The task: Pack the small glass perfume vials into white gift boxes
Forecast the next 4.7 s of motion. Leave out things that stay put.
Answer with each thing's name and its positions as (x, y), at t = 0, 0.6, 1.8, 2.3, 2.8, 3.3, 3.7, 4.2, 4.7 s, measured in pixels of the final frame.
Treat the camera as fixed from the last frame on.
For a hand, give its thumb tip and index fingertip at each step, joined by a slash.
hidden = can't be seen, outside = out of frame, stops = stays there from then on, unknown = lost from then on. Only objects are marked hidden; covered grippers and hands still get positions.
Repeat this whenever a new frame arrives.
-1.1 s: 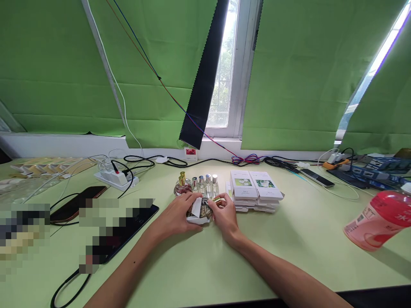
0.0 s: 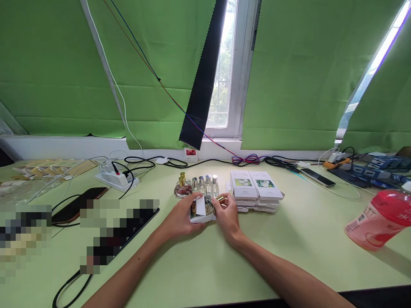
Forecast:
right hand: (213, 197)/(218, 200) (212, 198)/(216, 202) (215, 196)/(214, 206) (214, 196)/(213, 205) (211, 197)/(211, 205) (210, 198)/(209, 205) stops

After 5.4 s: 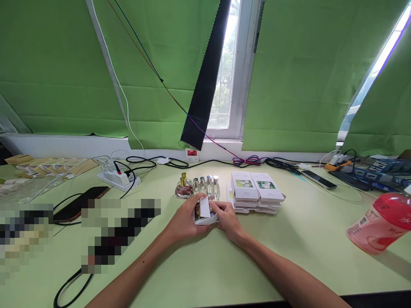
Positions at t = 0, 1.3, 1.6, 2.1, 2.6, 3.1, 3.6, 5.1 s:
glass perfume vial with gold cap: (211, 208) hidden hidden (209, 203) (206, 201) (203, 201) stops
left hand: (209, 224)/(208, 200) (210, 224)/(209, 200) (210, 224)/(208, 198) (213, 220)/(204, 194) (213, 217)/(198, 193) (211, 212)/(196, 192) (205, 208)/(197, 190) (205, 206)/(198, 190)
right hand: (208, 201)/(206, 212) (208, 204)/(207, 204) (209, 201)/(207, 203) (216, 196)/(212, 196) (214, 200)/(211, 192) (211, 204)/(207, 192) (205, 209)/(200, 194) (201, 212)/(197, 199)

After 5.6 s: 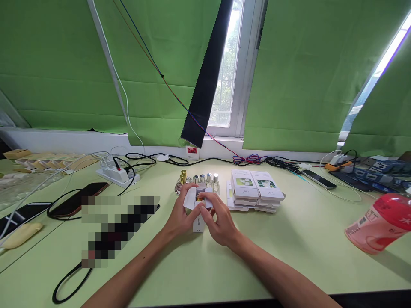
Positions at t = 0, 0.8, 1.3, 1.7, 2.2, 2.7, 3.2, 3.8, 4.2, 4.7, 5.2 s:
left hand: (202, 201)/(199, 188) (199, 201)/(198, 187) (197, 198)/(198, 187) (191, 194)/(196, 188) (199, 201)/(199, 188) (200, 202)/(200, 188) stops
right hand: (202, 208)/(198, 196) (207, 207)/(200, 194) (207, 205)/(201, 195) (213, 202)/(206, 195) (216, 200)/(209, 193) (212, 204)/(204, 192) (209, 206)/(202, 194) (210, 204)/(203, 194) (211, 203)/(202, 195) stops

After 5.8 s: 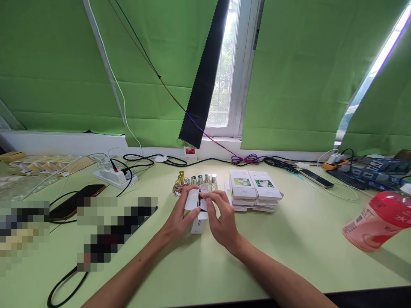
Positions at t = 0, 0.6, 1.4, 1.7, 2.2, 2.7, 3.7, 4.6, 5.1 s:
left hand: (198, 206)/(199, 190) (198, 203)/(198, 190) (197, 203)/(196, 190) (196, 202)/(193, 190) (192, 200)/(190, 188) (194, 197)/(192, 189) (197, 199)/(195, 189) stops
right hand: (211, 200)/(200, 197) (210, 200)/(201, 199) (208, 203)/(198, 199) (207, 203)/(198, 197) (196, 214)/(197, 196) (197, 210)/(197, 196) (201, 206)/(200, 195) (202, 207)/(204, 188) (202, 207)/(204, 186)

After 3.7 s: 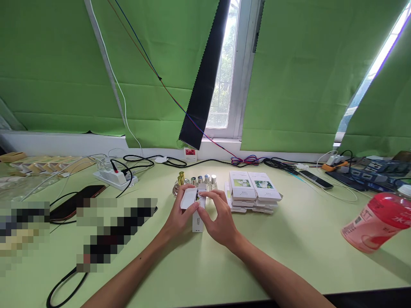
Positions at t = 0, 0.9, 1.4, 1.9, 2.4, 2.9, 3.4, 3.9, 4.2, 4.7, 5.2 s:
right hand: (201, 207)/(200, 196) (202, 208)/(204, 189) (201, 208)/(204, 187) (201, 208)/(203, 191) (201, 208)/(202, 192) (201, 209)/(201, 193) stops

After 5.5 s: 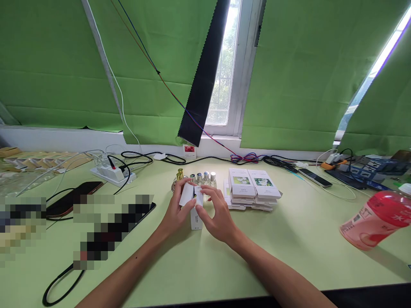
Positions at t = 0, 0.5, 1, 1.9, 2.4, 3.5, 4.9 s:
left hand: (194, 197)/(192, 181) (194, 196)/(192, 181) (194, 197)/(192, 181) (195, 198)/(190, 181) (194, 197)/(196, 178) (197, 200)/(203, 187) (197, 200)/(207, 190)
right hand: (198, 206)/(198, 193) (198, 206)/(199, 192) (199, 204)/(200, 189) (203, 202)/(201, 188) (201, 204)/(199, 189) (203, 202)/(201, 189) (203, 201)/(204, 185)

